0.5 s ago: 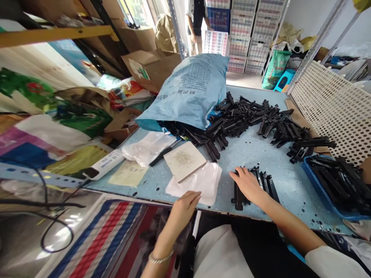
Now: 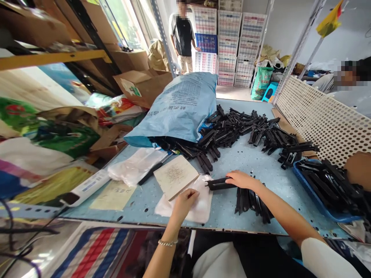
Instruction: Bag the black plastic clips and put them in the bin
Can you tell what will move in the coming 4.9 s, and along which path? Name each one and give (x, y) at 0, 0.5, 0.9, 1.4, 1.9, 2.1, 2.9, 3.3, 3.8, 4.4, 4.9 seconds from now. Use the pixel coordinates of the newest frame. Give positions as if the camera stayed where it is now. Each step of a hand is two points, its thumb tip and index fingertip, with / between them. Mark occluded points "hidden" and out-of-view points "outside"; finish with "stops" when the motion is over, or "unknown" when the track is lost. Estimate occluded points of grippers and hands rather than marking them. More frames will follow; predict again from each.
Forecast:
bunch of black plastic clips: (221, 184) (222, 181) (223, 178) (209, 178) (208, 192) (205, 194) hidden hidden hidden hidden hidden
bunch of black plastic clips: (242, 201) (242, 201) (242, 201) (242, 201) (242, 201) (242, 201) (232, 187) (227, 183) (210, 186) (197, 203) hidden
bunch of black plastic clips: (255, 203) (255, 203) (255, 203) (255, 203) (255, 203) (255, 203) (255, 203) (255, 203) (255, 203) (255, 203) (249, 195)
small clear plastic bag: hidden hidden hidden (197, 191) (206, 188) (204, 189) hidden hidden hidden hidden hidden
left hand: (199, 193)/(197, 198) (194, 200)/(196, 199) (198, 195)/(198, 194) (188, 199)/(195, 196) (203, 219)/(213, 203) (210, 219)/(218, 199) (199, 206)/(201, 207) (199, 194)/(197, 198) (181, 198)/(191, 188) (206, 230)/(210, 210) (174, 255)/(181, 245)
right hand: (227, 185)/(227, 184) (247, 134)/(247, 136) (233, 185)/(231, 183) (209, 188)/(209, 187) (210, 199)/(213, 196) (210, 207)/(206, 197) (233, 202)/(236, 185) (230, 195)/(229, 189) (215, 195)/(214, 195) (206, 228)/(200, 213) (252, 185)/(243, 176)

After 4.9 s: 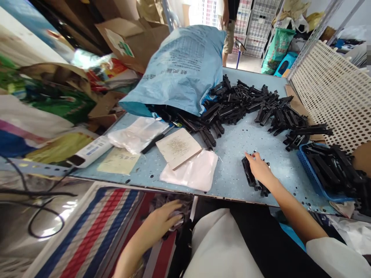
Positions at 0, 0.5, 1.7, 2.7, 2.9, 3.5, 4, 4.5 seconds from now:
bunch of black plastic clips: (250, 171) (246, 179) (209, 173) (183, 218) hidden hidden hidden hidden
bunch of black plastic clips: (264, 185) (264, 185) (264, 185) (264, 185) (265, 175) (235, 158) (203, 154) (201, 176)
small clear plastic bag: hidden hidden (201, 166) (178, 212) (166, 234) hidden hidden hidden
small clear plastic bag: hidden hidden hidden hidden hidden hidden (197, 173) (203, 167)
left hand: (179, 213)/(185, 206) (203, 166)/(199, 170) (192, 167)/(199, 156) (177, 219)/(185, 204) (182, 200)/(186, 198) (201, 165)/(198, 167) (191, 168)/(193, 168) (202, 180)/(211, 166)
right hand: (254, 163)/(245, 153) (246, 164)/(239, 168) (224, 180)/(217, 187) (239, 182)/(238, 177) (260, 178)/(267, 170) (240, 167)/(233, 169) (210, 161)/(206, 162) (218, 171)/(215, 181)

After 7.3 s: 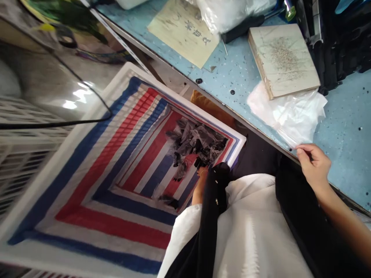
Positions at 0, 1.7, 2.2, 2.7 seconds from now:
right hand: (298, 149)/(294, 149) (303, 149)/(303, 150) (303, 148)/(305, 149) (220, 174)/(218, 170)

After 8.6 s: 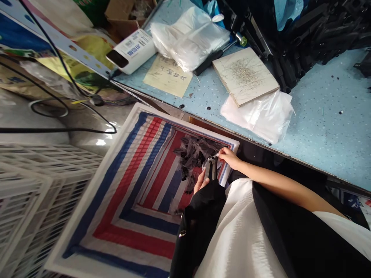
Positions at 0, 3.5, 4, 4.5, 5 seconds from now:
clear bag of black clips: (211, 168) (206, 173) hidden hidden hidden
right hand: (218, 156)/(220, 154) (214, 175)/(212, 178) (234, 178)/(230, 175) outside outside

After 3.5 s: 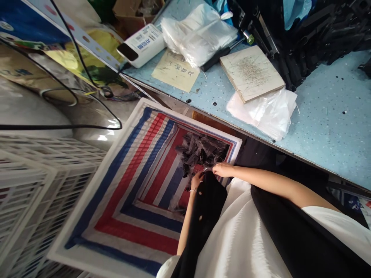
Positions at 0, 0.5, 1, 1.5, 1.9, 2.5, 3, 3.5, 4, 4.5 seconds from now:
heap of black plastic clips: hidden outside outside outside (347, 68) (305, 95) (300, 95) (322, 85) (325, 84) (341, 76)
black plastic clip: hidden hidden hidden hidden hidden hidden hidden (359, 158) (359, 158) (350, 148)
right hand: (217, 172)/(214, 174) (237, 173)/(233, 171) outside outside outside outside outside outside outside (344, 150)/(345, 138)

